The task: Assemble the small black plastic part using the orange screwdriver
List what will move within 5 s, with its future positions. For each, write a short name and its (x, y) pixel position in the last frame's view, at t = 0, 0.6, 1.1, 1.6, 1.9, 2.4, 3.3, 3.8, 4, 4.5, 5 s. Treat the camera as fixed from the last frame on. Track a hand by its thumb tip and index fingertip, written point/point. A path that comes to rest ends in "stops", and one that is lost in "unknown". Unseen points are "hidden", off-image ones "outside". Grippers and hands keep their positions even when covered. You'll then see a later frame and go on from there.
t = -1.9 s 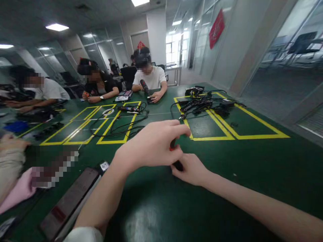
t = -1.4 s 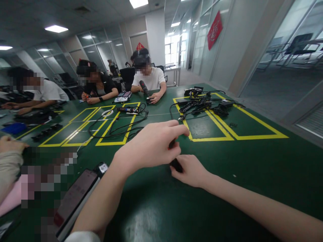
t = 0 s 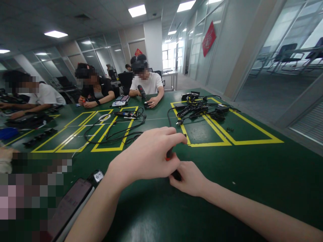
left hand: (172, 153)/(184, 148) (171, 154)/(185, 149) (170, 155)/(184, 149) (171, 153)/(185, 149) (172, 153)/(187, 147) (176, 154)/(186, 148) (176, 147)/(186, 146) (175, 153)/(182, 149) (177, 154)/(186, 156) (173, 148)/(180, 151) (168, 152)/(177, 144)

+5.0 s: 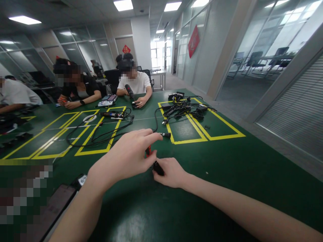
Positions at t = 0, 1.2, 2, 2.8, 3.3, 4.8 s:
left hand: (152, 150)/(161, 143) (153, 152)/(162, 147) (156, 149)/(165, 145) (156, 150)/(169, 143) (158, 148)/(169, 144) (159, 146)/(168, 142)

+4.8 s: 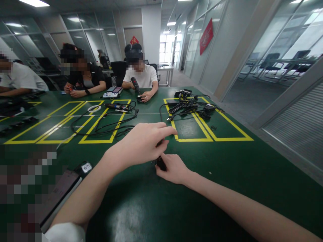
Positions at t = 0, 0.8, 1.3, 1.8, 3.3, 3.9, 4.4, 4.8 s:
orange and black screwdriver: (159, 144) (158, 141) (160, 138) (158, 138) (156, 135) (157, 135) (157, 137) (158, 138)
left hand: (164, 141)/(174, 137) (162, 139)/(174, 135) (161, 138)/(172, 134) (160, 138)/(170, 134) (158, 137)/(167, 128) (162, 132)/(163, 127) (163, 133)/(171, 133) (158, 135)/(173, 127)

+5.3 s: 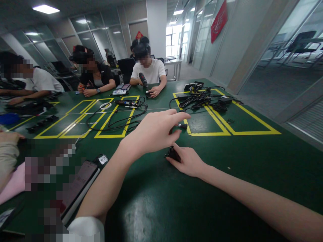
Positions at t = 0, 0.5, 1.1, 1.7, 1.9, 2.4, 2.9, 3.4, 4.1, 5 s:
left hand: (174, 128)/(189, 117) (178, 133)/(192, 121) (179, 130)/(188, 120) (178, 130)/(187, 120) (173, 130)/(188, 122) (172, 134)/(194, 122) (170, 136)/(193, 117) (175, 135)/(194, 121) (171, 130)/(190, 123) (176, 132)/(190, 127)
right hand: (167, 157)/(170, 154) (169, 157)/(168, 146) (170, 150)/(168, 149) (169, 150)/(170, 151) (169, 150)/(171, 150) (169, 151)/(170, 149) (173, 159)/(173, 154) (173, 159)/(174, 156) stops

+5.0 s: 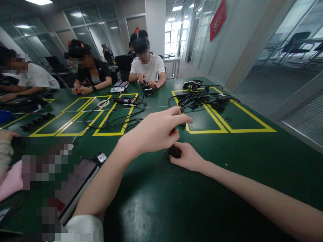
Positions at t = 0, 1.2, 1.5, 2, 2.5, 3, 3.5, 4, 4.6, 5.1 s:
orange and black screwdriver: (172, 132) (172, 132) (173, 134) (173, 133) (171, 134) (171, 129) (169, 129) (169, 130) (167, 126) (163, 125)
left hand: (175, 129)/(190, 124) (176, 128)/(186, 127) (176, 131)/(187, 128) (176, 134)/(192, 124) (173, 134)/(192, 124) (175, 129)/(188, 123) (183, 130)/(186, 127) (186, 121)/(181, 128) (174, 135)/(178, 128) (171, 143)/(171, 142)

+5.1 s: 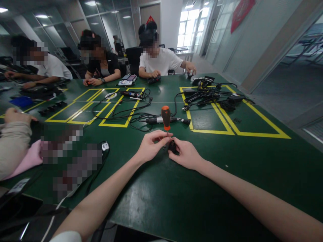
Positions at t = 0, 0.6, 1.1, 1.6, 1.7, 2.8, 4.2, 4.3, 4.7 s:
orange and black screwdriver: (166, 120) (162, 123) (171, 123) (166, 117) (166, 118) (163, 125) (167, 132) stops
left hand: (172, 139)/(172, 138) (175, 142)/(163, 142) (177, 142)/(167, 142) (173, 138)/(171, 137) (173, 138)/(171, 138) (163, 134)/(156, 138) (170, 145)/(169, 149) (167, 145)/(167, 149) (171, 148)/(173, 142)
right hand: (169, 151)/(171, 149) (169, 151)/(173, 149) (170, 151)/(172, 149) (170, 151)/(172, 149) (170, 151)/(173, 149) (170, 152)/(169, 148) (170, 143)/(162, 137) (171, 142)/(163, 138) (172, 140)/(168, 141)

